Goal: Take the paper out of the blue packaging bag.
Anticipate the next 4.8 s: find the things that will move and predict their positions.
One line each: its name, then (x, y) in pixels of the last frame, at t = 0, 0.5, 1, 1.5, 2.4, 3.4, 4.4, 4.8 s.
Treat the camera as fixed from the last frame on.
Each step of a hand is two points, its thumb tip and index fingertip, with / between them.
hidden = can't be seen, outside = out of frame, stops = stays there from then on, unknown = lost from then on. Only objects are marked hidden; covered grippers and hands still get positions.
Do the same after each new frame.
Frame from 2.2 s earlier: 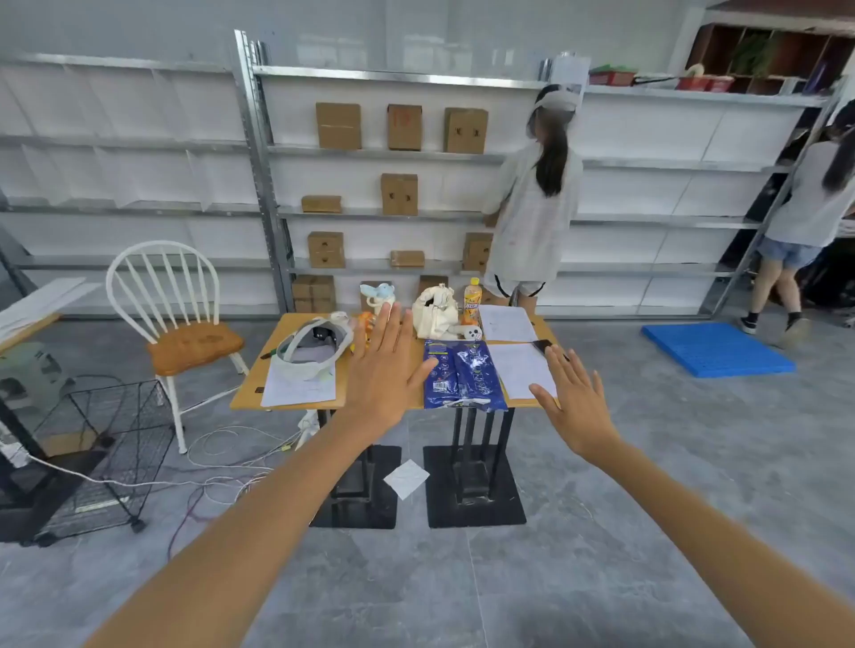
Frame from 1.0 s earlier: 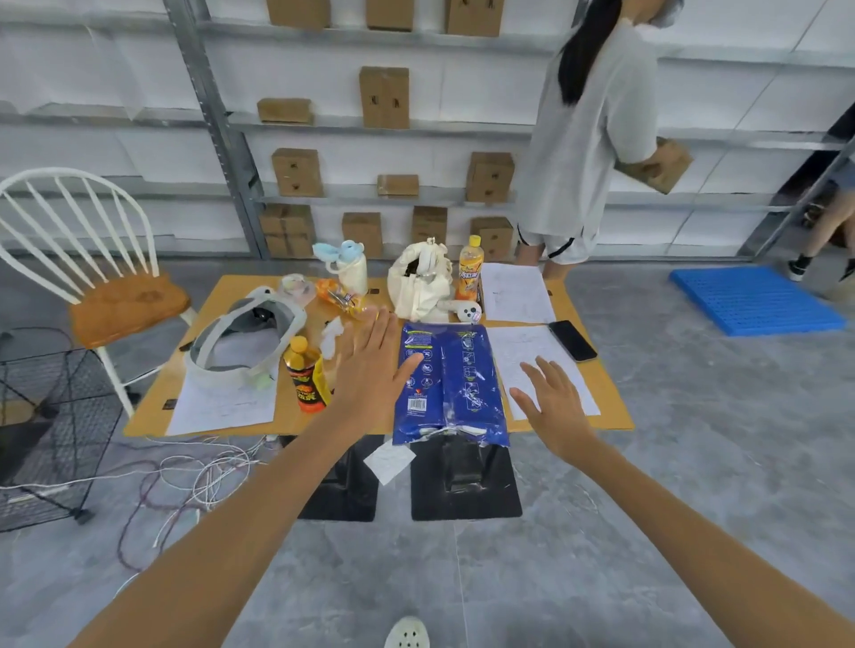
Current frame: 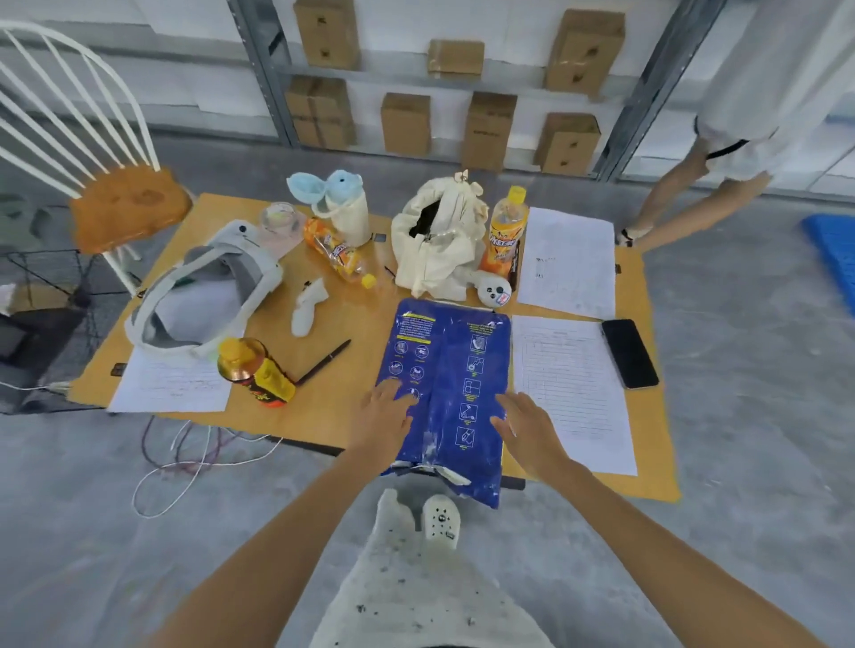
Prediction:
blue packaging bag: (446, 395) (439, 392) (437, 389) (436, 384) (432, 379) (425, 361) (414, 343) (414, 343)
stack of white paper: hidden hidden hidden hidden (458, 436) (439, 424) (436, 420) (436, 417)
left hand: (407, 410)/(414, 391) (423, 429)/(420, 434) (419, 448)/(419, 452) (366, 533)/(386, 526) (374, 520)/(375, 452) (360, 473)/(383, 450) (344, 467)/(362, 456) (354, 442)/(367, 445)
right hand: (493, 418)/(498, 398) (487, 434)/(487, 415) (488, 438)/(486, 413) (457, 484)/(482, 440) (511, 474)/(514, 471) (487, 444)/(476, 441) (479, 437)/(471, 431) (490, 435)/(472, 435)

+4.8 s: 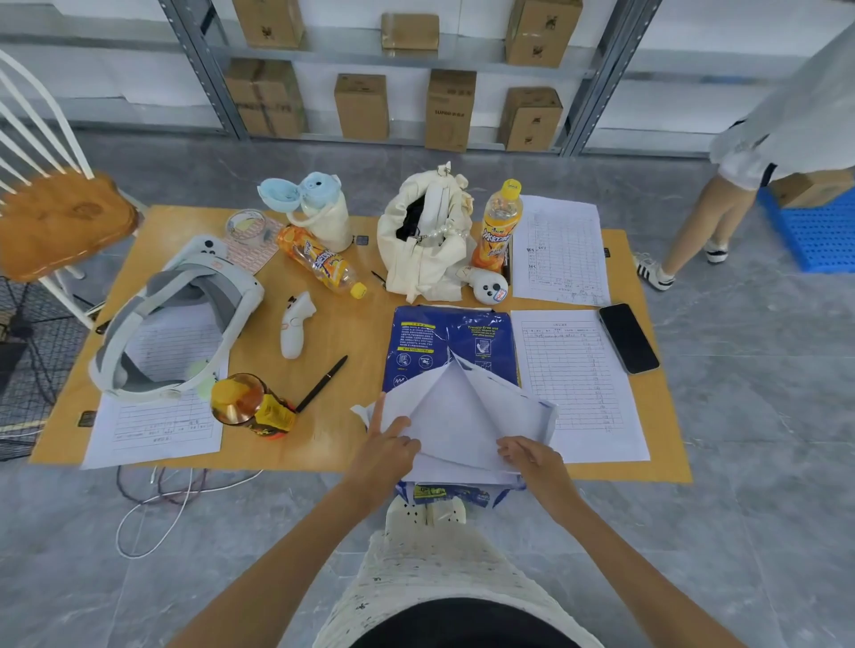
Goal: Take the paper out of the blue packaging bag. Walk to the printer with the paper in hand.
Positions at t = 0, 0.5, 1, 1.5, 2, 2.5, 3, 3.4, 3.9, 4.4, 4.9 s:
stack of white paper: (454, 432) (469, 429) (490, 259) (503, 169) (482, 151) (429, 120) (133, 222) hidden hidden hidden hidden
left hand: (372, 469)/(386, 472) (417, 381)/(418, 390) (409, 104)/(417, 130) outside outside (358, 111)/(352, 99) (32, 287)/(9, 273) unknown
right hand: (513, 445)/(495, 447) (557, 388)/(528, 391) (566, 272)/(547, 269) (570, 190)/(573, 207) (542, 149)/(547, 151) (487, 106)/(492, 109) (199, 166)/(201, 172) outside unknown

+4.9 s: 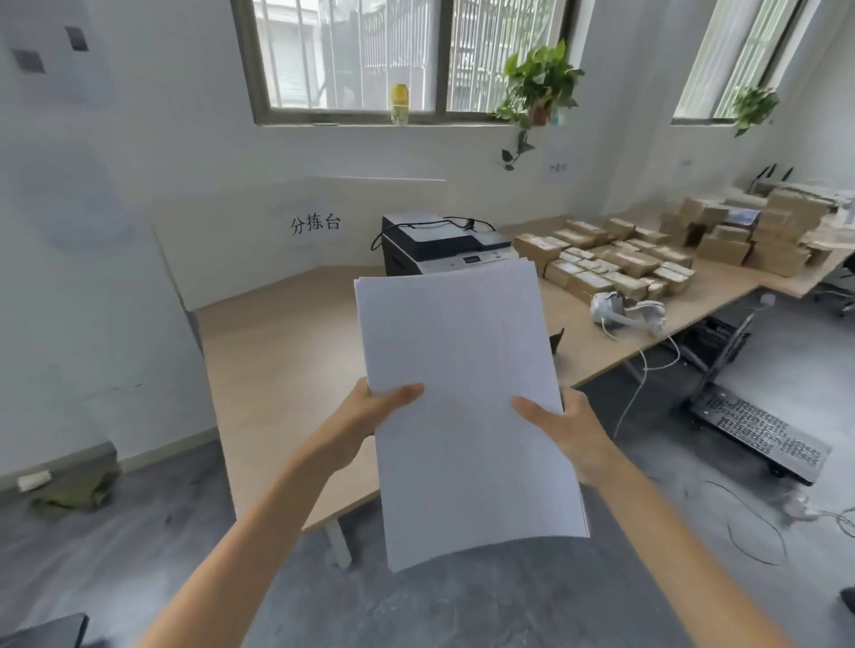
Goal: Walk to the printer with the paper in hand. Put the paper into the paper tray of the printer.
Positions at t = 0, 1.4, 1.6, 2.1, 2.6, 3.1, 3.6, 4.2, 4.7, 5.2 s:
stack of white paper: (468, 412) (421, 275) (418, 282) (385, 283) (383, 310) (379, 297) (360, 255) (378, 282) (385, 301) (383, 327)
left hand: (426, 386)/(427, 373) (400, 276)/(398, 283) (401, 281)/(401, 284) (364, 291)/(370, 295) (364, 320)/(366, 314) (357, 309)/(361, 308) (352, 268)/(346, 267) (348, 278)/(344, 288) (348, 325)/(348, 322) (356, 350)/(360, 336)
right hand: (512, 399)/(505, 386) (437, 254)/(430, 259) (429, 258)/(423, 270) (394, 268)/(389, 271) (394, 301)/(388, 301) (392, 288)/(389, 297) (401, 250)/(393, 254) (407, 261)/(400, 268) (406, 289)/(401, 291) (405, 321)/(402, 319)

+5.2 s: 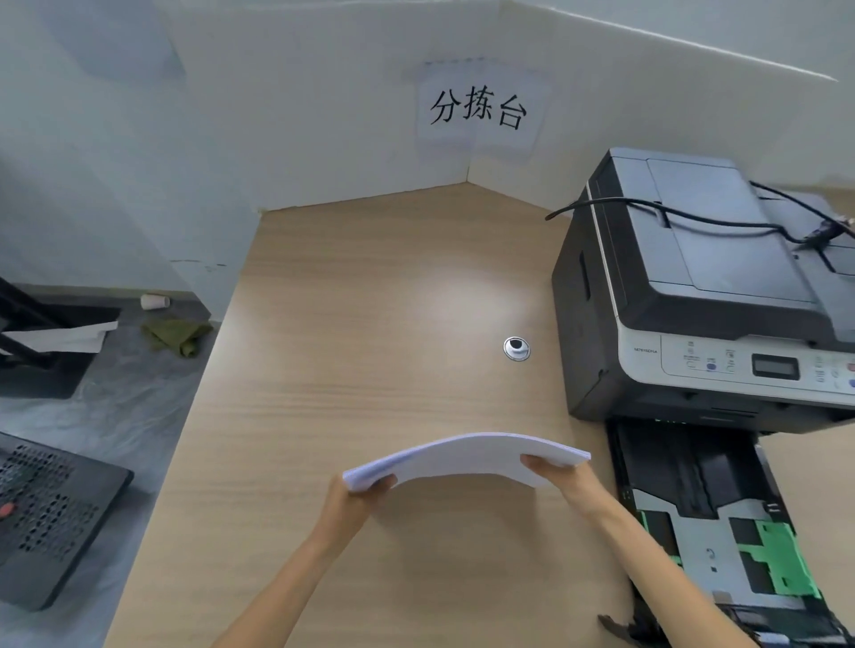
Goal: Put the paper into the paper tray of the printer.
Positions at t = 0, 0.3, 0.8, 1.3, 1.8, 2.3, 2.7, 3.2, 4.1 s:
stack of white paper: (468, 458) (462, 453) (500, 416) (502, 466) outside outside (823, 641) (759, 562) (719, 530)
left hand: (392, 483)/(407, 470) (398, 454)/(394, 453) (357, 469)/(415, 424) (415, 486)/(438, 464) (553, 614)/(583, 600) outside (750, 615)/(755, 609) (698, 545)/(694, 529) (659, 523)/(656, 508)
right hand: (521, 458)/(517, 449) (535, 436)/(529, 426) (598, 454)/(577, 406) (609, 489)/(589, 459) (818, 636)/outside outside outside (834, 568)/(812, 563) (792, 536)/(777, 530)

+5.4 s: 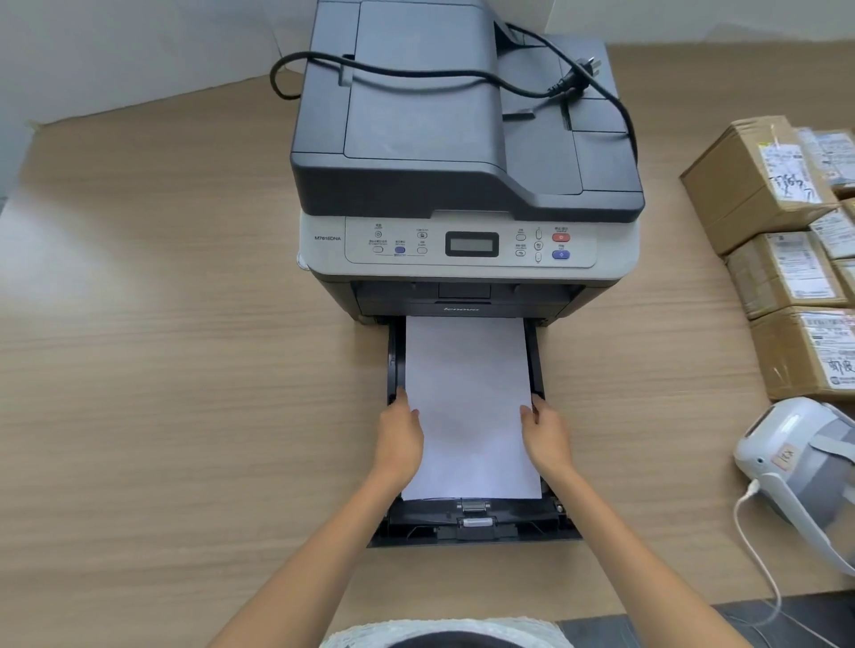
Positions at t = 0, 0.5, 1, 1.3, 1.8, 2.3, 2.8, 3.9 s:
black printer paper tray: (470, 438) (470, 438) (470, 438) (470, 438) (470, 438) (467, 432) (462, 388) (455, 334)
left hand: (408, 410)/(400, 387) (380, 438)/(398, 405) (374, 481)/(388, 438) (375, 486)/(389, 437) (364, 475)/(392, 435) (340, 530)/(342, 536) (342, 421)/(350, 436) (363, 338)/(346, 297)
right hand: (524, 405)/(524, 395) (555, 425)/(550, 409) (557, 471)/(549, 446) (564, 485)/(549, 446) (565, 476)/(548, 447) (596, 521)/(591, 531) (578, 434)/(572, 442) (543, 340)/(562, 301)

